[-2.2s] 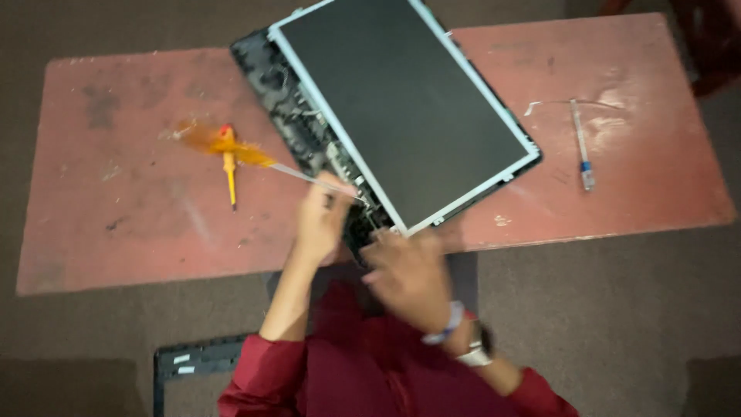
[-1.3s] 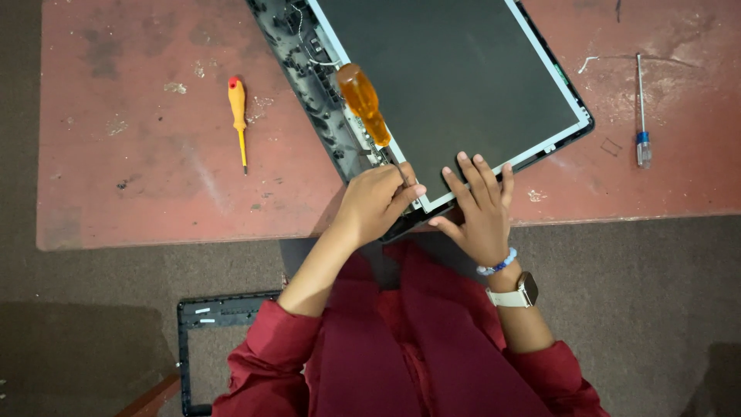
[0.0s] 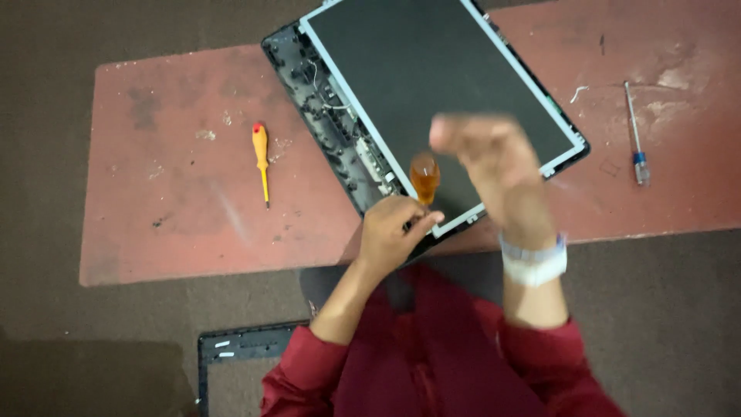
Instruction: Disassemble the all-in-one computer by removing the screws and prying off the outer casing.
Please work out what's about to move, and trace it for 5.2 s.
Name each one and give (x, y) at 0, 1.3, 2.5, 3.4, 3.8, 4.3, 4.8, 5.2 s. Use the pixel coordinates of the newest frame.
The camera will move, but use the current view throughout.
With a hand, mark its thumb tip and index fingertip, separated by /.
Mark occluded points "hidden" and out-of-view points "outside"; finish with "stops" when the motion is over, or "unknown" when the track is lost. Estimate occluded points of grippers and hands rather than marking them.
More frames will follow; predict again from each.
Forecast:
large amber-handled screwdriver: (426, 189) (449, 186) (465, 188) (448, 192) (440, 196) (343, 196) (179, 245) (173, 294)
left hand: (442, 216)/(422, 222) (438, 215)/(430, 211) (445, 223)/(438, 214) (437, 220)/(441, 213) (435, 216)/(438, 216) (411, 204)/(409, 215) (244, 226)/(250, 231) (172, 244)/(185, 242)
right hand: (508, 175)/(454, 137) (431, 203)/(434, 198) (437, 206)/(422, 208) (425, 207)/(405, 202) (443, 209)/(416, 187) (412, 233)/(412, 204) (344, 205)/(359, 210) (201, 164)/(194, 162)

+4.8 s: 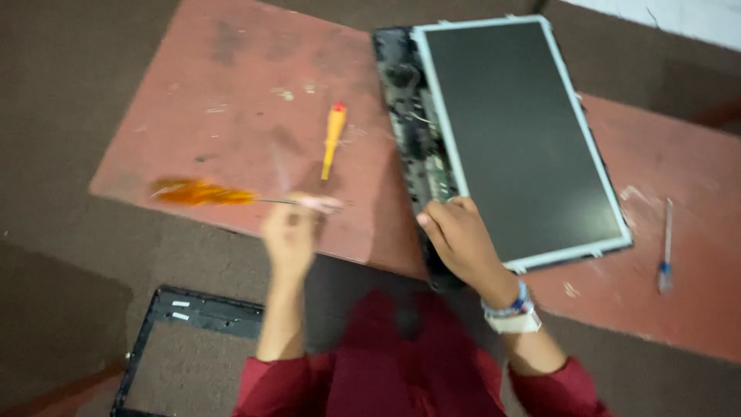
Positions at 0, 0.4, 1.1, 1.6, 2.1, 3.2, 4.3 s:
large amber-handled screwdriver: (241, 196) (199, 242) (202, 242) (209, 246) (182, 229) (334, 191) (352, 88)
left hand: (309, 201)/(312, 208) (219, 191)/(231, 194) (214, 190)/(219, 186) (221, 191)/(226, 183) (217, 186)/(231, 187) (402, 210)/(405, 219) (333, 114)/(324, 120)
right hand: (415, 217)/(424, 227) (275, 124)/(269, 120) (268, 109)/(255, 93) (267, 105)/(264, 99) (535, 166)/(543, 128) (518, 262)/(523, 233) (513, 265)/(516, 239)

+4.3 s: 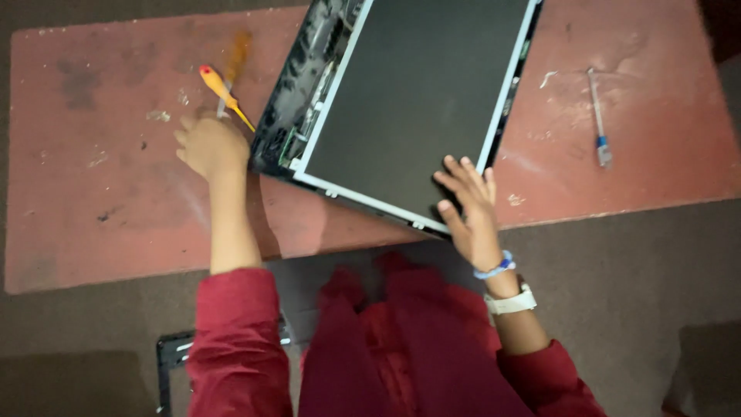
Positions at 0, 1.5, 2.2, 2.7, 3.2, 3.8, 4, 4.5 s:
large amber-handled screwdriver: (229, 79) (284, 150) (135, 90) (277, 154) (306, 136) (330, 142) (374, 131) (343, 145)
yellow screwdriver with red cap: (228, 98) (666, 157) (653, 161) (653, 161) (653, 161) (653, 161) (653, 161) hidden
all-in-one computer with exposed screen: (399, 81) (418, 88) (399, 58) stops
left hand: (223, 114)/(217, 124) (328, 192)/(319, 216) (219, 124)/(239, 130) (324, 179)/(340, 197) (346, 164)/(354, 182) (356, 167)/(355, 179) (358, 174)/(357, 182) (359, 180)/(358, 177)
right hand: (439, 201)/(435, 174) (659, 160)/(665, 169) (398, 194)/(385, 165) (391, 197)/(384, 163) (391, 196)/(383, 164) (405, 166)/(396, 145) (341, 127)/(334, 62) (386, 87)/(310, 46)

